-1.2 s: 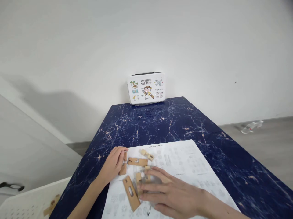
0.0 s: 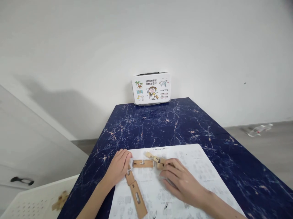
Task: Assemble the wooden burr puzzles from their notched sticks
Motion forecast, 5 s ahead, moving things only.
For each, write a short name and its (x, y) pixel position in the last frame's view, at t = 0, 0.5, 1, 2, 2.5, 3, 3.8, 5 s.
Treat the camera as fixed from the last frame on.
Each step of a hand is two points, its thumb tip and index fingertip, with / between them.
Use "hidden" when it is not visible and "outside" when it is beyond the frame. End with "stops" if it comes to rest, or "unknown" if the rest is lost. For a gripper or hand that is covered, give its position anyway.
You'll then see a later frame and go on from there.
flat brown wooden slat with oval slot: (138, 199) (138, 199) (143, 198) (161, 164) (161, 164) (163, 163) (161, 162) (161, 167)
flat brown notched wooden slat: (143, 164) (143, 164) (143, 164) (143, 164) (144, 162) (145, 165) (148, 164) (151, 169)
flat brown notched wooden slat: (129, 174) (130, 173) (131, 164) (145, 174) (145, 175) (145, 175) (145, 175) hidden
left hand: (129, 155)/(132, 160) (130, 157)/(126, 170) (127, 158)/(130, 167) (145, 175)/(142, 182) (140, 163)/(138, 163) (140, 163)/(140, 167) (143, 165)/(143, 170) (148, 173)/(150, 178)
right hand: (163, 180)/(160, 180) (152, 204)/(149, 202) (145, 207)/(146, 205) (161, 168)/(160, 173) (161, 168)/(159, 174) (162, 167)/(158, 167) (164, 173)/(158, 153) (162, 175)/(156, 155)

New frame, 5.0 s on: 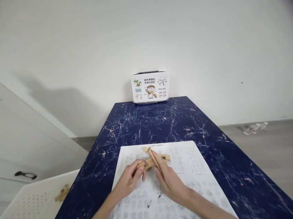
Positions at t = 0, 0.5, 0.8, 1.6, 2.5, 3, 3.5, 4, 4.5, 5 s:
flat brown wooden slat with oval slot: (155, 161) (151, 161) (154, 165) (154, 165) (152, 168) (151, 167) (150, 165) (149, 172) (154, 166) (154, 166)
flat brown notched wooden slat: (146, 164) (146, 165) (146, 166) (147, 167) (144, 168) (146, 168) (146, 167) (144, 169) (152, 163) (151, 163)
left hand: (144, 167)/(146, 171) (141, 166)/(145, 170) (142, 168)/(146, 170) (144, 169)/(150, 168) (144, 171)/(148, 176) (145, 169)/(148, 174) (145, 168)/(150, 170) (144, 171)/(144, 178) (142, 174)/(139, 171) (140, 175)/(139, 181)
right hand: (156, 169)/(151, 150) (157, 169)/(149, 153) (157, 173)/(148, 169) (157, 171)/(159, 177) (155, 174)/(147, 177) (153, 173)/(150, 176) (153, 170)/(150, 176) (152, 168)/(150, 175) (157, 162)/(155, 169) (158, 163)/(156, 169)

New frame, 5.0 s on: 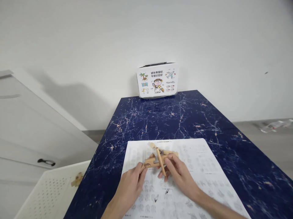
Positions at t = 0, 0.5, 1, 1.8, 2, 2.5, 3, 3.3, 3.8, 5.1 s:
flat brown wooden slat with oval slot: (161, 162) (156, 163) (151, 169) (152, 166) (152, 165) (153, 163) (151, 174) stops
flat brown notched wooden slat: (158, 159) (153, 163) (155, 170) (155, 168) (155, 167) (155, 165) (155, 174) (155, 174) (155, 175) (153, 175)
flat brown notched wooden slat: (151, 163) (137, 162) (140, 166) (150, 168) (150, 167) (141, 161) (145, 178) (148, 178) (152, 178) (154, 177)
left hand: (147, 169)/(145, 174) (138, 169)/(141, 174) (139, 172)/(140, 182) (147, 173)/(147, 184) (145, 173)/(148, 180) (138, 169)/(138, 180) (144, 159)/(138, 173) (149, 157)/(142, 171) (151, 160)/(149, 171) (157, 195)/(154, 160)
right hand: (166, 159)/(164, 165) (161, 165)/(162, 168) (159, 173)/(160, 175) (160, 172)/(160, 173) (161, 172)/(161, 173) (161, 168)/(162, 171) (158, 176)/(158, 178) (159, 177)/(159, 178) (158, 176)/(161, 179) (162, 175)/(163, 179)

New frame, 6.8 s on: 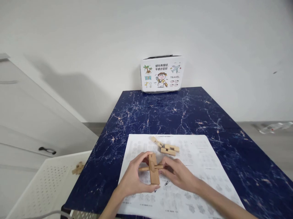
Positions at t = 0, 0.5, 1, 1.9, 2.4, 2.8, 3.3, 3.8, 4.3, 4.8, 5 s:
flat brown wooden slat with oval slot: (152, 167) (151, 167) (159, 157) (206, 140) stops
flat brown notched wooden slat: (152, 168) (153, 167) (163, 157) (208, 139) stops
flat brown notched wooden slat: (154, 170) (153, 169) (162, 164) (189, 149) (202, 143) stops
pale notched square wooden stick: (157, 142) (157, 142) (157, 142) (156, 141) (157, 142) (156, 143) (151, 136) (151, 136) (152, 136) (153, 137) (154, 139)
left hand: (157, 188)/(154, 154) (155, 186)/(153, 155) (155, 185)/(150, 151) (149, 139)/(150, 138) (151, 144)/(157, 137) (152, 144)/(156, 140) (147, 136)/(150, 135) (147, 135)/(151, 135) (148, 136)/(151, 135) (149, 138)/(152, 136) (152, 140)/(154, 138)
right hand: (159, 170)/(164, 173) (159, 167)/(162, 172) (170, 156)/(173, 162) (200, 145)/(198, 148) (174, 147)/(172, 147) (176, 144)/(173, 146) (172, 154)/(171, 147) (172, 156)/(170, 149) (172, 153)/(170, 150) (177, 149)/(171, 148) (171, 154)/(168, 150)

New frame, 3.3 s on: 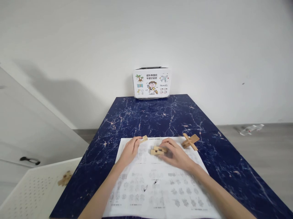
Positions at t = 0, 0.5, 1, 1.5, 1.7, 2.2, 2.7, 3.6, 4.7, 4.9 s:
pale notched square wooden stick: (142, 140) (143, 139) (144, 140) (144, 139) (145, 140) (143, 137) (146, 136) (155, 145) (144, 137) (143, 136)
pale notched square wooden stick: (160, 149) (159, 148) (158, 148) (157, 147) (157, 147) (159, 147) (160, 144) (159, 147) (163, 144) (164, 144)
left hand: (138, 140)/(142, 139) (139, 138)/(142, 139) (140, 139)/(142, 139) (141, 141)/(144, 140) (143, 143)/(145, 141) (141, 141)/(142, 139) (145, 144)/(145, 140) (155, 161)/(151, 146) (144, 146)/(140, 136) (143, 145)/(140, 135)
right hand: (161, 155)/(160, 149) (161, 157)/(159, 151) (161, 155)/(159, 152) (165, 150)/(159, 149) (160, 155)/(157, 151) (163, 147)/(160, 144) (161, 146)/(160, 147) (160, 148)/(156, 157) (165, 140)/(162, 137) (166, 139)/(162, 139)

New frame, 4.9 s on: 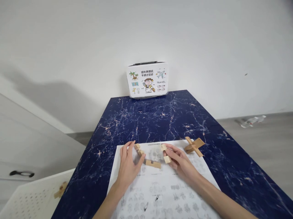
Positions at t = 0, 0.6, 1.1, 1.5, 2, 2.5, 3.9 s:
pale notched square wooden stick: (165, 154) (168, 152) (161, 153) (158, 155) (156, 164) (156, 166) (129, 148)
pale notched square wooden stick: (153, 164) (143, 153) (141, 152) (148, 155) (154, 166) (156, 171) (126, 146)
left hand: (142, 154)/(138, 143) (140, 154)/(144, 162) (141, 151)/(146, 147) (151, 162)/(151, 148) (157, 174)/(154, 155) (161, 184)/(158, 160) (127, 147)/(132, 147)
right hand: (167, 149)/(162, 147) (168, 150)/(165, 148) (162, 154)/(156, 155) (162, 160)/(159, 165) (161, 161)/(166, 179) (160, 161)/(174, 184) (160, 160)/(168, 178)

